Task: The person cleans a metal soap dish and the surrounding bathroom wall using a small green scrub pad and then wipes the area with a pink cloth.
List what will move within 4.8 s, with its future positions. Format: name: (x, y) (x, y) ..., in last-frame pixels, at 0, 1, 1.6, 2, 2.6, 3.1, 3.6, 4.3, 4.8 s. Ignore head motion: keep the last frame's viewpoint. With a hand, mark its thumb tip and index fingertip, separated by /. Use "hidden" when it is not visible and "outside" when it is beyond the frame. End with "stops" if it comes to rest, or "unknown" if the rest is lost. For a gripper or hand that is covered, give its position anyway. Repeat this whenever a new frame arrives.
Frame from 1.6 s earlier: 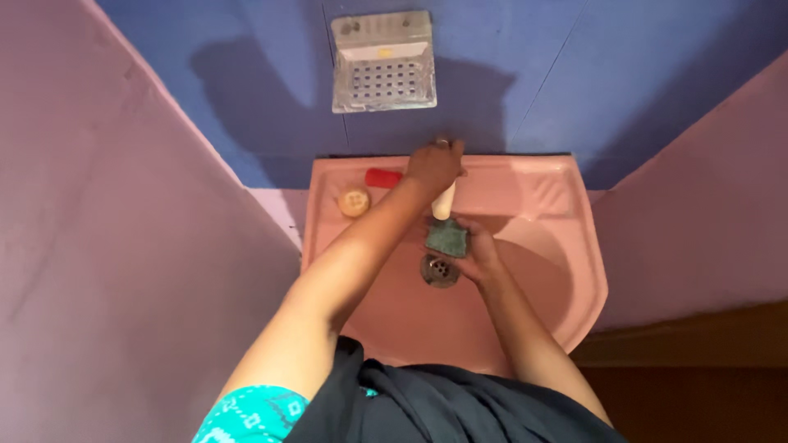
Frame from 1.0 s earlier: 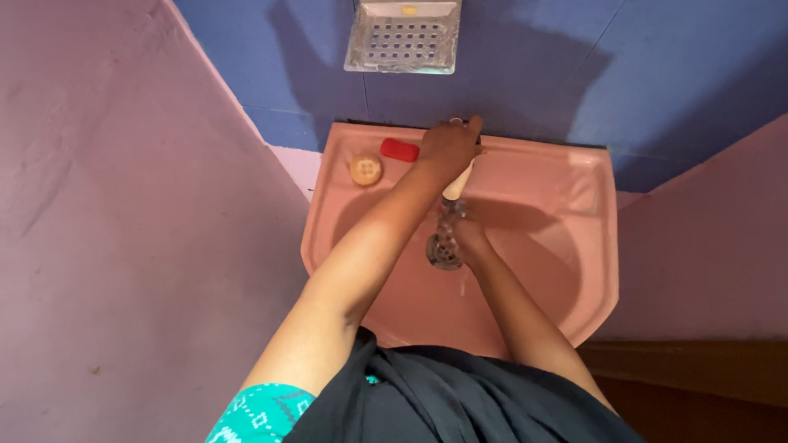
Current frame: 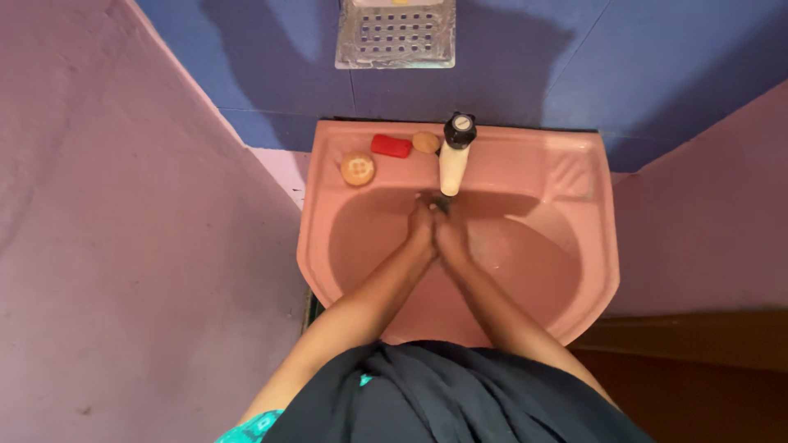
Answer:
green scrub pad: (440, 204) (436, 225) (449, 215) (449, 216) (447, 216) (447, 217) (449, 224) (444, 219) (444, 217)
left hand: (420, 195)/(442, 198) (418, 197)/(434, 203) (439, 202)/(453, 207) (435, 201)/(452, 206) (427, 211)/(439, 217) (430, 227)/(435, 227) (432, 185)/(424, 164) (471, 136)/(477, 106) (467, 136)/(473, 106)
right hand: (436, 206)/(431, 198) (431, 222)/(432, 211) (444, 208)/(448, 201) (450, 212)/(450, 201) (453, 198)/(439, 206) (446, 206)/(440, 198) (448, 211)/(443, 198) (445, 210)/(438, 197) (453, 200)/(438, 196)

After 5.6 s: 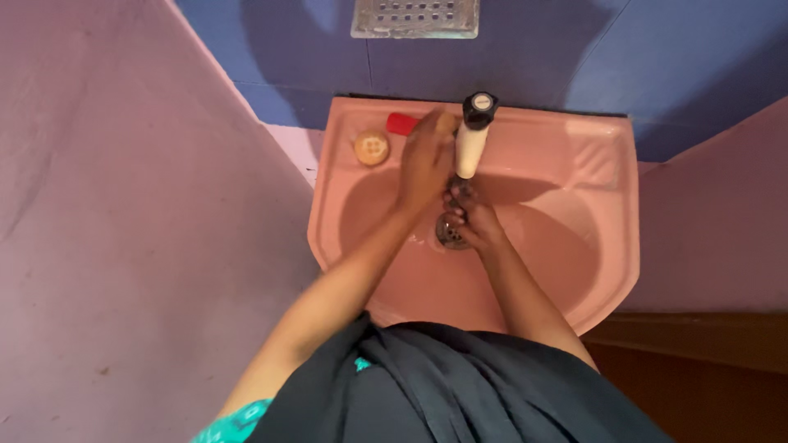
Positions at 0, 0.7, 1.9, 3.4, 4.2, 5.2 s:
left hand: (443, 147)/(443, 123) (430, 225)/(439, 228) (429, 229)/(439, 232) (432, 229)/(443, 233) stops
right hand: (456, 191)/(453, 184) (464, 176)/(463, 194) (454, 187)/(450, 178) (458, 185)/(454, 184) (459, 185)/(454, 183) (469, 176)/(465, 189)

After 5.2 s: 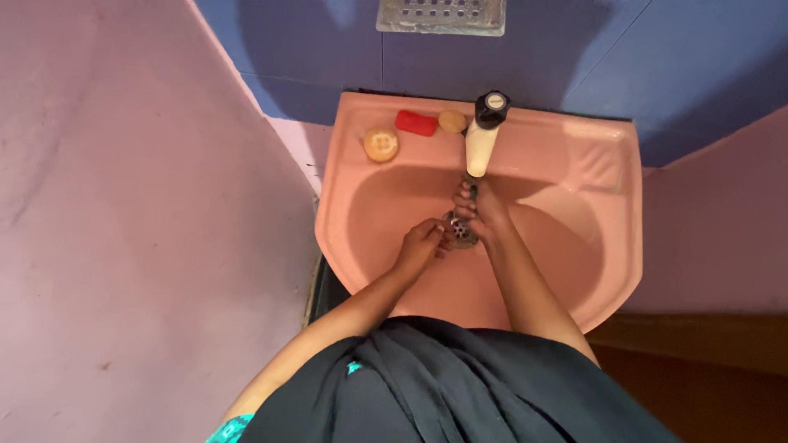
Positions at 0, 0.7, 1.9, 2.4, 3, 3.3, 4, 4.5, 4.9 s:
green scrub pad: (472, 190) (472, 185) (479, 156) outside outside hidden hidden hidden hidden
left hand: (439, 228)/(450, 231) (435, 235)/(445, 238) (455, 144)/(465, 139) (480, 119)/(477, 115) (440, 166)/(451, 174) (440, 172)/(451, 180) (438, 184)/(450, 190) (438, 179)/(455, 185) (458, 191)/(470, 187)
right hand: (473, 175)/(469, 187) (465, 185)/(460, 185) (477, 148)/(475, 132) outside outside outside outside (462, 195)/(454, 182) (508, 182)/(500, 169)

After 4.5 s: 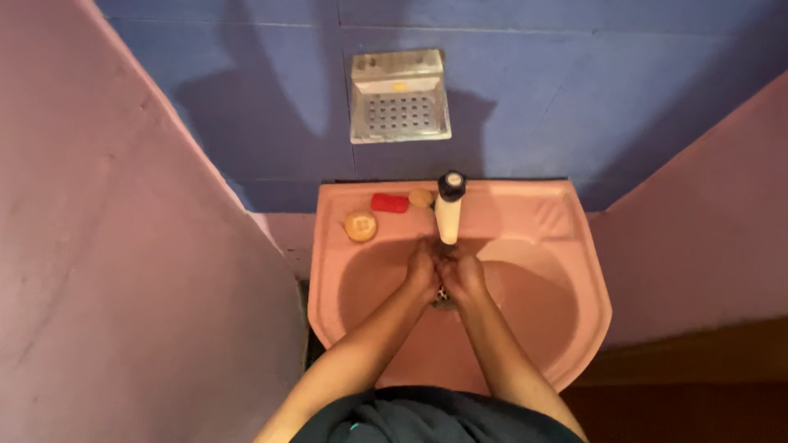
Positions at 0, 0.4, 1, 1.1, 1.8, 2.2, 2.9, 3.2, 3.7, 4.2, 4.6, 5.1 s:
left hand: (425, 236)/(440, 240) (444, 245)/(454, 240) (429, 247)/(439, 247) (424, 248)/(438, 248) (414, 242)/(431, 243) (407, 244)/(422, 246) (424, 243)/(439, 243) (426, 232)/(443, 238) (432, 233)/(445, 237) (471, 227)/(483, 233) (434, 25)/(431, 15) (391, 139)/(369, 109)
right hand: (448, 248)/(439, 238) (487, 232)/(478, 221) (467, 238)/(464, 230) (452, 250)/(449, 243) (508, 116)/(498, 111) (510, 136)/(496, 141) (465, 240)/(454, 237) (464, 243)/(451, 238) (461, 246)/(447, 238) (501, 241)/(488, 231) (442, 30)/(425, 27) (375, 149)/(351, 113)

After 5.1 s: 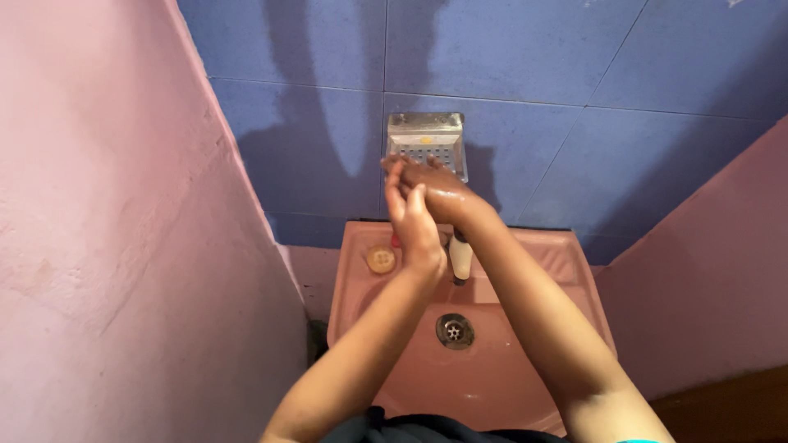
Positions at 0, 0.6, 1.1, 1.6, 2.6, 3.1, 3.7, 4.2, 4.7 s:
left hand: (420, 184)/(403, 160) (461, 306)/(470, 306) (445, 279)/(459, 283) (445, 276)/(461, 281) (479, 277)/(492, 284) (460, 242)/(475, 240) (428, 259)/(438, 257) (447, 286)/(459, 288) (452, 282)/(462, 284)
right hand: (403, 194)/(385, 164) (486, 307)/(478, 301) (469, 293)/(461, 281) (470, 293)/(463, 281) (502, 295)/(492, 283) (445, 111)/(428, 118) (412, 199)/(407, 193) (476, 289)/(465, 285) (476, 291)/(466, 287)

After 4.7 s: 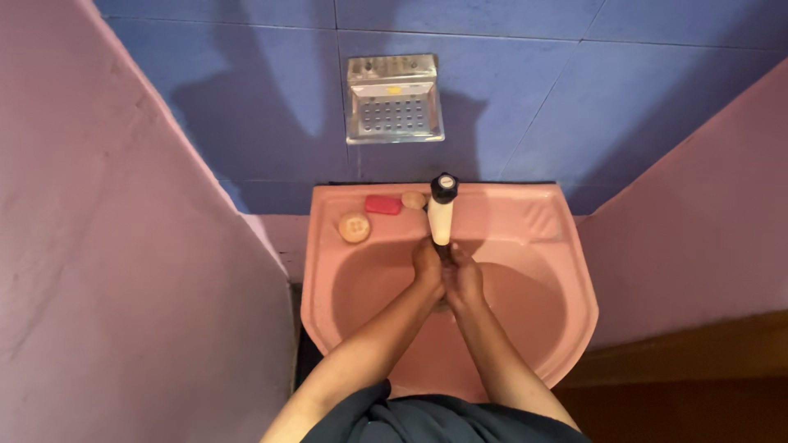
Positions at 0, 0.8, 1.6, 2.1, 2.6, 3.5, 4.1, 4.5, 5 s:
left hand: (430, 238)/(441, 240) (428, 253)/(439, 258) (423, 244)/(437, 246) (411, 233)/(427, 233) (394, 232)/(410, 231) (432, 239)/(447, 241) (438, 253)/(446, 257) (410, 246)/(413, 250) (396, 234)/(405, 236)
right hand: (456, 246)/(445, 242) (403, 34)/(389, 36) (457, 248)/(445, 245) (496, 79)/(478, 81) (357, 28)/(344, 33) (458, 248)/(447, 242) (511, 136)/(495, 133) (364, 161)/(361, 129) (373, 156)/(364, 113)

